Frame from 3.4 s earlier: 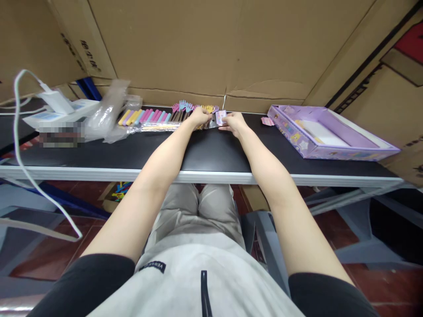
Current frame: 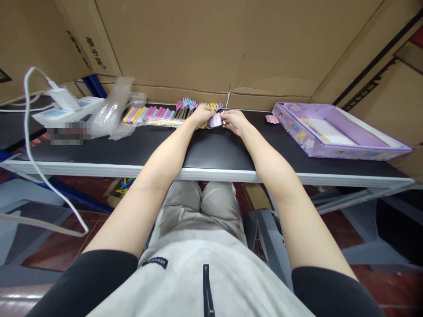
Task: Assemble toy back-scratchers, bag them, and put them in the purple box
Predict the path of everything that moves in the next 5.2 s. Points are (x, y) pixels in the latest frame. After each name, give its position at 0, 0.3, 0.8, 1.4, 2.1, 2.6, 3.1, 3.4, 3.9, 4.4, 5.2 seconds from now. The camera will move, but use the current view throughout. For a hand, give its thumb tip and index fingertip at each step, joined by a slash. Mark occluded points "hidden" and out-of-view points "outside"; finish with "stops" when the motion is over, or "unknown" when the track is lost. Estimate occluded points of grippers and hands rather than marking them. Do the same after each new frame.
yellow back-scratcher in clear bag with pink label: (178, 124) (178, 124) (178, 123) (180, 125) (179, 125) (189, 123) (192, 122) (198, 115) (188, 100) (184, 101) (189, 102)
right hand: (217, 117)/(221, 116) (217, 118)/(219, 116) (217, 117)/(218, 116) (221, 110)/(224, 111) (218, 120)/(218, 117) (224, 117)/(223, 113) (223, 114)/(227, 110) (227, 101)/(232, 103) (203, 118)/(211, 117) (203, 125)/(208, 123) (205, 122)/(212, 122)

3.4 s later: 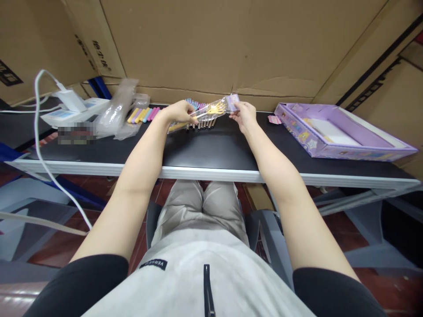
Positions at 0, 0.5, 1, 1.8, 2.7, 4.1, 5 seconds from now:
yellow back-scratcher in clear bag with pink label: (200, 115) (191, 100) (187, 102) (192, 103) (197, 113) (197, 110) (195, 105)
left hand: (195, 124)/(192, 117) (203, 103)/(195, 104) (201, 96)/(195, 99) (195, 103)/(197, 100) (191, 109)/(198, 107) (197, 108)/(198, 103) (204, 109)/(203, 107)
right hand: (230, 102)/(234, 103) (206, 119)/(214, 118) (205, 126)/(210, 124) (208, 123)/(215, 123) (209, 128)/(214, 127) (207, 129)/(214, 127) (204, 122)/(200, 111)

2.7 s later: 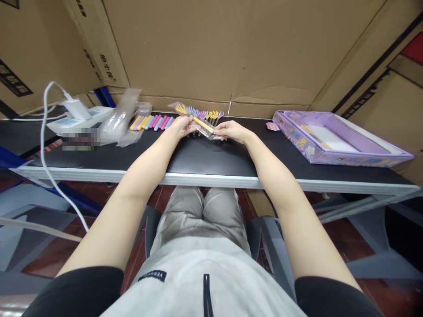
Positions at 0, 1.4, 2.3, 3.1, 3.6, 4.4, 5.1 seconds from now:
yellow back-scratcher in clear bag with pink label: (197, 121) (197, 118) (195, 113) (265, 82) (324, 131) (315, 133) (317, 139)
left hand: (191, 117)/(198, 115) (197, 115)/(198, 111) (204, 116)/(203, 115) (204, 118)/(206, 119) (208, 122)/(209, 123) (209, 123)/(211, 124) (210, 125)/(211, 126)
right hand: (208, 135)/(213, 134) (207, 136)/(214, 134) (204, 129)/(200, 119) (276, 96)/(276, 88) (330, 135)/(330, 133) (302, 130)/(311, 135) (288, 98)/(286, 97)

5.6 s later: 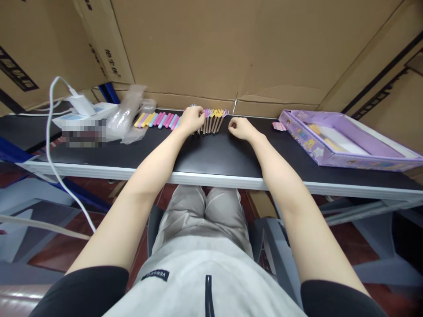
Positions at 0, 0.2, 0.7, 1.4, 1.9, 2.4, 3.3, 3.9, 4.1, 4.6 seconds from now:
light blue handle grip: (178, 122) (178, 122) (180, 121) (181, 119) (182, 118) (183, 106) (196, 121) (202, 115) (211, 119) (214, 123)
telescopic metal rod with blue claw: (194, 112) (194, 112) (194, 112) (194, 112) (194, 112) (194, 112) (194, 112) (204, 111) (228, 117) (235, 118)
left hand: (203, 119)/(205, 119) (203, 121)/(206, 122) (192, 128)/(194, 121) (177, 123)/(173, 118) (180, 123)/(176, 117) (187, 108)/(188, 107) (196, 127)/(192, 124) (198, 124)/(196, 123) (208, 125)/(204, 126) (215, 130)/(209, 130)
right hand: (230, 128)/(225, 128) (227, 128)/(222, 129) (223, 133)/(216, 129) (224, 132)/(216, 128) (223, 132)/(216, 128) (223, 133)/(215, 128) (223, 133)/(217, 129) (223, 129)/(218, 125) (229, 116)/(225, 119) (232, 109)/(229, 116)

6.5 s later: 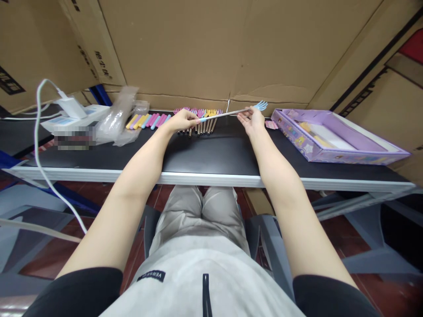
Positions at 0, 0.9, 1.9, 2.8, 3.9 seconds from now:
light blue handle grip: (200, 121) (199, 119) (205, 120) (208, 138) (228, 137)
telescopic metal rod with blue claw: (231, 114) (226, 112) (223, 113) (220, 118) (228, 124)
left hand: (206, 123)/(195, 127) (206, 121)/(193, 124) (211, 121)/(204, 126) (216, 126)/(213, 136) (207, 127)/(205, 133)
right hand: (248, 99)/(247, 106) (235, 97)/(231, 106) (226, 102)/(224, 109) (215, 119)/(215, 124) (230, 124)/(230, 126)

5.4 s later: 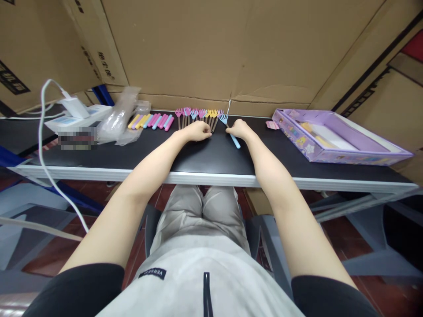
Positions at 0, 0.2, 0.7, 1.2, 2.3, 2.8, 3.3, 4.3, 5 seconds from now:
light blue handle grip: (235, 141) (235, 141) (214, 136) (211, 126) (201, 121) (200, 120) (200, 119) (167, 107) (183, 108)
telescopic metal rod with blue claw: (227, 126) (227, 125) (227, 113) (228, 113) (220, 115) (220, 114) (221, 113) (225, 105) (217, 106)
left hand: (209, 135)/(206, 137) (209, 134)/(207, 137) (214, 126)/(210, 131) (213, 126)/(210, 128) (206, 119)/(207, 122) (208, 119)/(206, 123) (208, 119)/(205, 123) (176, 110)/(175, 113) (188, 109)/(189, 111)
right hand: (228, 132)/(229, 130) (226, 131)/(228, 130) (219, 123)/(219, 124) (214, 119)/(218, 121) (219, 117)/(218, 119) (218, 108)/(225, 115) (220, 102)/(228, 110) (259, 96)/(266, 108) (240, 92)/(242, 107)

